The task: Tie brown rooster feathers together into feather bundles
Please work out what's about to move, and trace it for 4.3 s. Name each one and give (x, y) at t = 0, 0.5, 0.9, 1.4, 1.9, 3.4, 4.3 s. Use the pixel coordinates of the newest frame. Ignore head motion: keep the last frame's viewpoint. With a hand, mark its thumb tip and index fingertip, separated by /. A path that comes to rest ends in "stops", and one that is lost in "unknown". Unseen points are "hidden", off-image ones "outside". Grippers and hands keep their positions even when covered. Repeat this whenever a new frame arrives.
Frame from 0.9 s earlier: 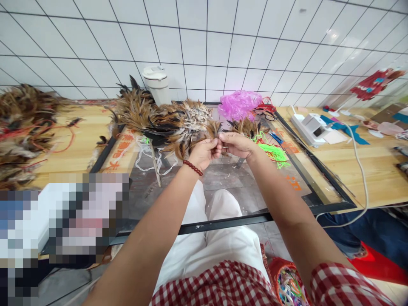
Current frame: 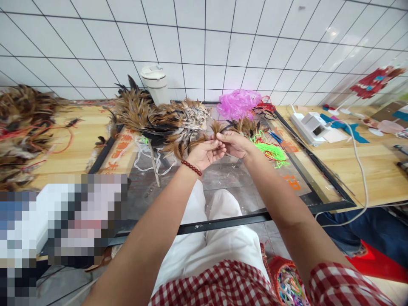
bundle of brown rooster feathers: (216, 130) (206, 129) (208, 129) (221, 129) (190, 125) (187, 127) (210, 131)
left hand: (220, 142)/(222, 143) (215, 136)/(215, 137) (214, 136)/(215, 139) (223, 143)/(227, 145) (203, 127)/(204, 131) (199, 131)/(200, 134) (221, 140)/(219, 143)
right hand: (215, 135)/(218, 140) (215, 138)/(216, 131) (218, 138)/(218, 130) (218, 138)/(227, 141) (222, 144)/(222, 144) (226, 155)/(220, 148) (214, 136)/(219, 134)

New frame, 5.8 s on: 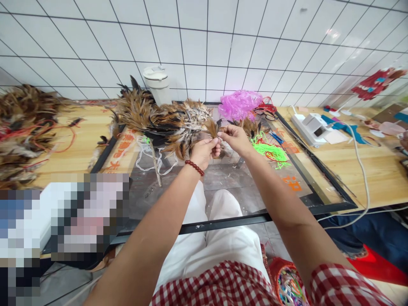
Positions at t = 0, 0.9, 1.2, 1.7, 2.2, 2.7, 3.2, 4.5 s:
bundle of brown rooster feathers: (211, 129) (206, 129) (214, 129) (199, 127) (203, 128) (208, 129) (207, 129) (199, 129)
left hand: (221, 138)/(220, 142) (216, 137)/(216, 140) (219, 141)/(219, 145) (209, 135)/(210, 139) (213, 137)/(214, 139) (218, 139)/(219, 142) (216, 138)/(217, 142) (211, 135)/(212, 139)
right hand: (217, 133)/(221, 135) (220, 137)/(225, 138) (216, 137)/(221, 139) (223, 146)/(223, 145) (220, 140)/(223, 139) (216, 136)/(219, 136) (224, 130)/(225, 134) (216, 138)/(212, 137)

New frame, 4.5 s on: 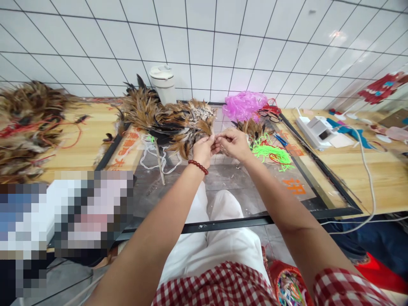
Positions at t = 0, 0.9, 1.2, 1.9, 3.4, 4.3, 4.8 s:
bundle of brown rooster feathers: (204, 128) (223, 128) (215, 130) (193, 126) (207, 128) (193, 120) (209, 127)
left hand: (215, 135)/(216, 139) (227, 139)/(228, 143) (222, 137)/(222, 139) (206, 128)/(208, 132) (219, 135)/(219, 139) (205, 128)/(207, 132) (212, 138)/(214, 142)
right hand: (220, 138)/(216, 137) (223, 136)/(225, 139) (218, 145)/(220, 123) (221, 153)/(221, 150) (221, 138)/(228, 140) (214, 150)/(212, 150) (223, 140)/(222, 140)

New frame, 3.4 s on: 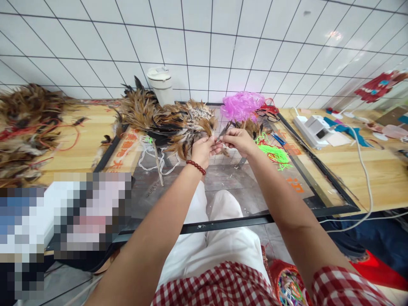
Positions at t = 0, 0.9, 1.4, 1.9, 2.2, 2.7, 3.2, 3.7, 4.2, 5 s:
bundle of brown rooster feathers: (205, 128) (191, 121) (207, 128) (205, 127) (198, 126) (204, 127) (202, 125) (193, 125) (201, 127) (193, 128)
left hand: (217, 136)/(217, 139) (203, 128)/(205, 132) (210, 138)/(213, 143) (208, 138)/(212, 142) (205, 135)/(207, 139) (212, 136)/(213, 139) (212, 133)/(212, 137) (204, 129)/(204, 134) (209, 135)/(210, 137) (205, 132)/(207, 135)
right hand: (219, 138)/(225, 140) (212, 150)/(210, 151) (221, 141)/(220, 140) (232, 135)/(227, 135) (233, 151)/(226, 152) (218, 136)/(220, 138) (223, 136)/(222, 137) (224, 145)/(223, 146) (220, 137)/(222, 138) (218, 141)/(213, 137)

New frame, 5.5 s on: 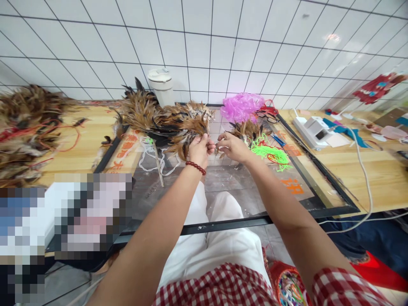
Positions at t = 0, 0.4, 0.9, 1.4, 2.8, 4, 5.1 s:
bundle of brown rooster feathers: (197, 128) (204, 128) (215, 130) (209, 128) (221, 132) (208, 128) (195, 127)
left hand: (207, 132)/(210, 136) (210, 135)/(211, 138) (216, 141)/(218, 145) (216, 138)/(217, 142) (226, 143)/(226, 150) (217, 137)/(217, 140) (210, 133)/(210, 136)
right hand: (222, 148)/(214, 149) (223, 138)/(221, 138) (220, 139)/(220, 140) (220, 136)/(221, 130) (226, 142)/(224, 146) (218, 137)/(221, 127) (231, 153)/(227, 153)

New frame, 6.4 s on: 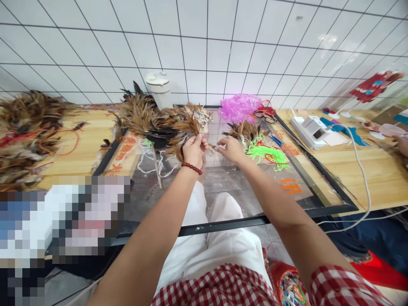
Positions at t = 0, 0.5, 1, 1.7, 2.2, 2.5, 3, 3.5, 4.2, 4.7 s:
bundle of brown rooster feathers: (189, 128) (199, 129) (207, 130) (185, 127) (198, 130) (196, 130) (195, 129) (196, 129) (199, 127) (187, 124)
left hand: (202, 131)/(203, 136) (210, 136)/(210, 140) (219, 140)/(217, 143) (200, 132)/(200, 136) (210, 138)/(209, 141) (210, 136)/(209, 139) (211, 135)/(210, 138) (212, 135)/(210, 138) (212, 133)/(212, 138) (201, 129)/(201, 136)
right hand: (217, 147)/(217, 146) (216, 135)/(220, 137) (215, 138)/(215, 136) (218, 145)/(219, 147) (215, 140)/(219, 135) (210, 146)/(215, 140) (214, 144)/(214, 146) (210, 145)/(214, 146) (217, 137)/(218, 140) (214, 156)/(214, 157)

